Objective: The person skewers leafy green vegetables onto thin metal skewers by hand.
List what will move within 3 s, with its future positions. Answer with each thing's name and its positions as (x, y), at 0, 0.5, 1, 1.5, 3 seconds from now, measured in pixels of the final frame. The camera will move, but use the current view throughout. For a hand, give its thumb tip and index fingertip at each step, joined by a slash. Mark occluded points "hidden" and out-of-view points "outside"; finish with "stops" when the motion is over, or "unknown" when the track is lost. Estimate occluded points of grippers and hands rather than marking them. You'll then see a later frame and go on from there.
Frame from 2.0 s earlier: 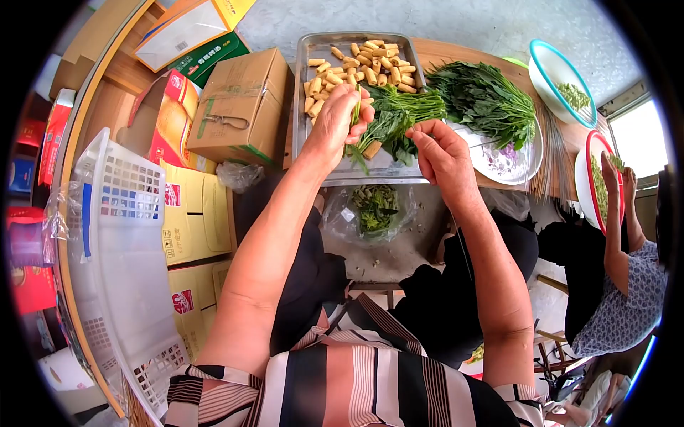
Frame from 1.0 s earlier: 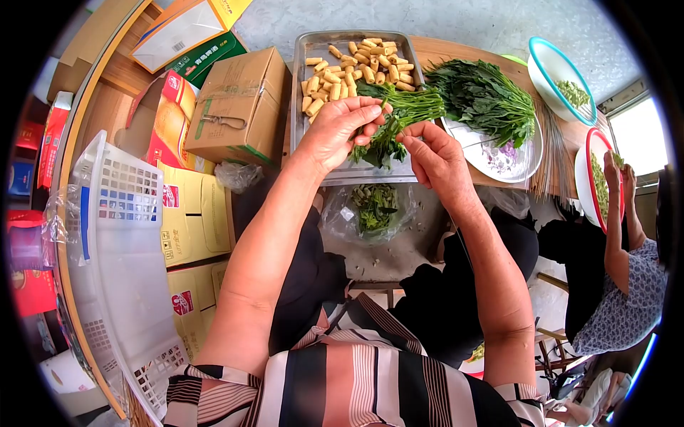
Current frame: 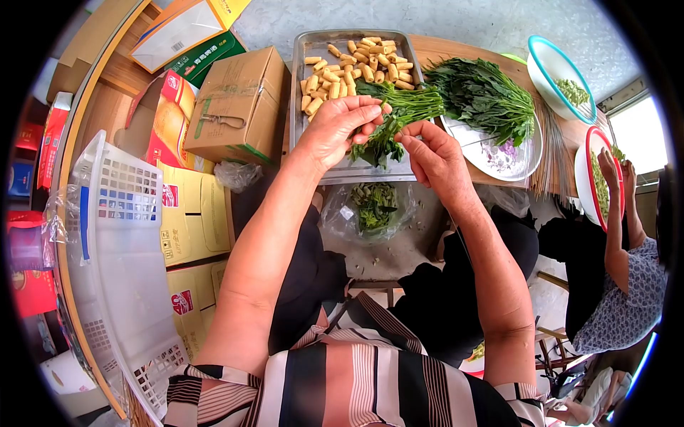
metal skewer threaded with leafy greens: (387, 143) (386, 144) (384, 146) (384, 144) (532, 142)
left hand: (377, 108)/(385, 109) (377, 110)/(385, 107) (379, 117)/(386, 118) (384, 117)/(392, 113) (357, 152)/(368, 152)
right hand: (405, 138)/(400, 145) (405, 139)/(400, 145) (404, 141)/(399, 148) (409, 137)/(402, 147) (551, 149)/(541, 145)

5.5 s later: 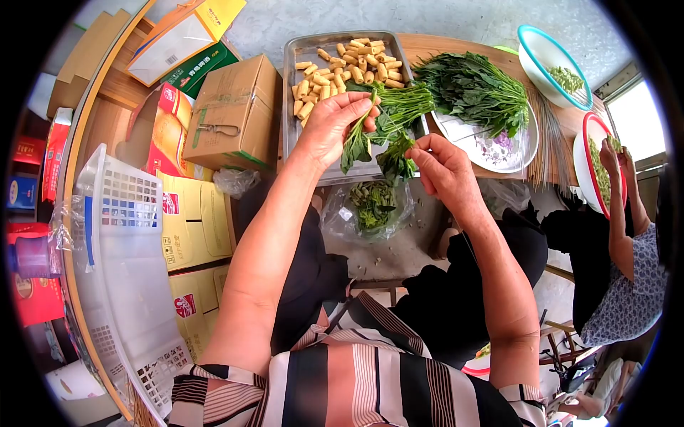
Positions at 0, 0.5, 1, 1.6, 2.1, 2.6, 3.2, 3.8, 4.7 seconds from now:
metal skewer threaded with leafy greens: (399, 156) (398, 158) (396, 162) (391, 164) (389, 166) (381, 167) (382, 157) (443, 162) (461, 157)
leafy green sprig: (358, 135) (353, 137) (346, 141) (344, 145) (345, 149) (344, 150) (370, 156) hidden hidden
left hand: (367, 101)/(376, 102) (366, 105)/(373, 103) (362, 113)/(369, 109) (364, 116)/(369, 116) (366, 120)/(373, 121) (362, 121)/(369, 122) (388, 137)/(397, 134) (391, 116)/(393, 117) (422, 107)/(415, 103)
right hand: (414, 152)/(413, 161) (413, 155)/(415, 163) (411, 160)/(413, 167) (409, 161)/(407, 169) (410, 160)/(405, 169) (405, 162)/(400, 168) (409, 150)/(401, 158) (468, 171)/(461, 179) (489, 163)/(483, 171)

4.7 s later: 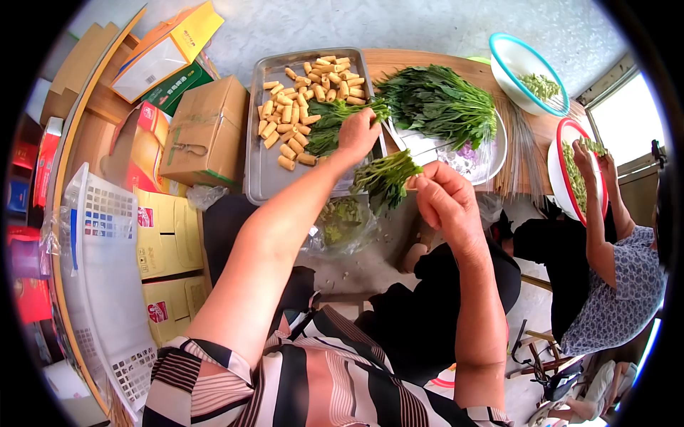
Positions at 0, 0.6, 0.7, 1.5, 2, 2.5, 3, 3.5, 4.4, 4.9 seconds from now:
metal skewer threaded with leafy greens: (389, 175) (392, 159) (380, 161) (326, 159) stops
small bunch of leafy green stalks: (347, 117) (281, 108) (286, 129) (287, 149) (295, 148) (294, 149) (290, 153) (300, 159) stops
left hand: (377, 123)/(370, 120) (280, 68)/(283, 68) (283, 79)/(286, 78) (300, 112)/(305, 111) (306, 114)/(307, 113) (307, 116)/(309, 114) (308, 121)/(309, 121) (320, 135)/(325, 133) (301, 110)/(312, 110) (302, 111)/(314, 112)
right hand: (420, 180)/(414, 188) (423, 159)/(414, 168) (411, 159)/(403, 168) (347, 155)/(345, 165) (346, 153)/(342, 164) unknown

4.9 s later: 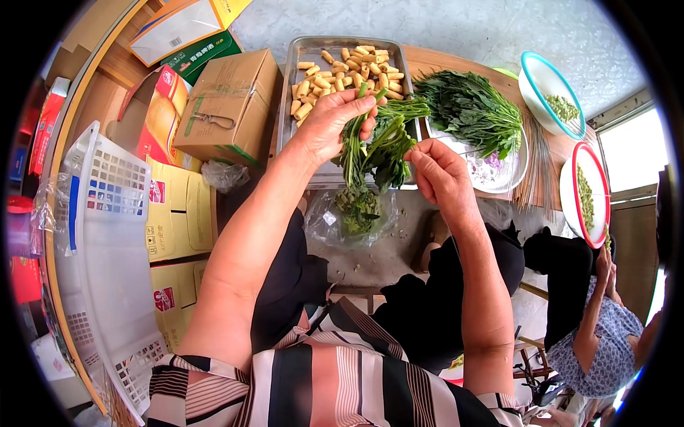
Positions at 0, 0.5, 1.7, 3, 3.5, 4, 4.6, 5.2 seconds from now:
metal skewer threaded with leafy greens: (392, 151) hidden (385, 150) (386, 150) (382, 151) (382, 151) (360, 154) (362, 167)
left hand: (373, 98)/(381, 101) (373, 101)/(381, 105) (366, 97)/(377, 100) (370, 104)/(381, 109) (371, 109)/(383, 115) (387, 131)/(394, 127) (372, 130)/(377, 128) (383, 154)/(388, 147)

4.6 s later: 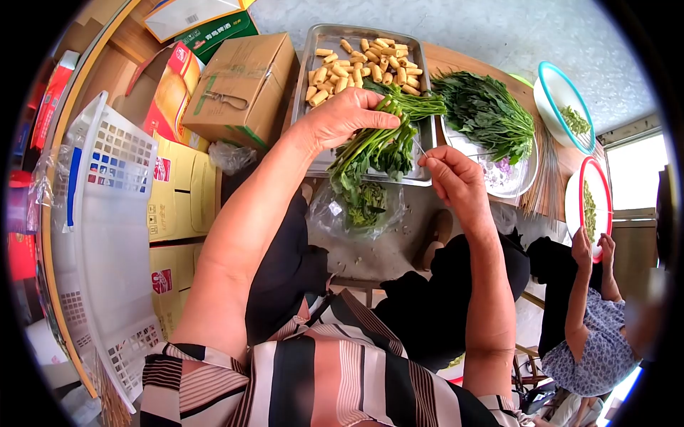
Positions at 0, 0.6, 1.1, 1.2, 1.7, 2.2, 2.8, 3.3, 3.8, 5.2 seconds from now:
metal skewer threaded with leafy greens: (382, 144) (383, 158) (394, 159) (396, 161) (414, 163) (431, 226) (445, 213) (444, 215) (446, 202) (418, 152)
small bunch of leafy green stalks: hidden hidden hidden hidden hidden hidden (398, 101) (404, 102) (384, 60) hidden
left hand: (397, 122)/(401, 120) (405, 146)/(409, 140) (410, 144)/(416, 137) (414, 150)/(419, 142) (419, 176)/(426, 161) (373, 150)/(379, 143) (427, 114)/(427, 103) (418, 102)/(413, 92) (398, 37)/(398, 35) unknown
right hand: (431, 158)/(422, 165) (425, 158)/(418, 168) (434, 161)/(427, 171) (434, 164)/(428, 173) (448, 172)/(441, 181) (464, 229)/(460, 235) (470, 232)/(466, 237) (475, 228)/(470, 234) (486, 212)/(479, 218) (446, 160)/(439, 169)

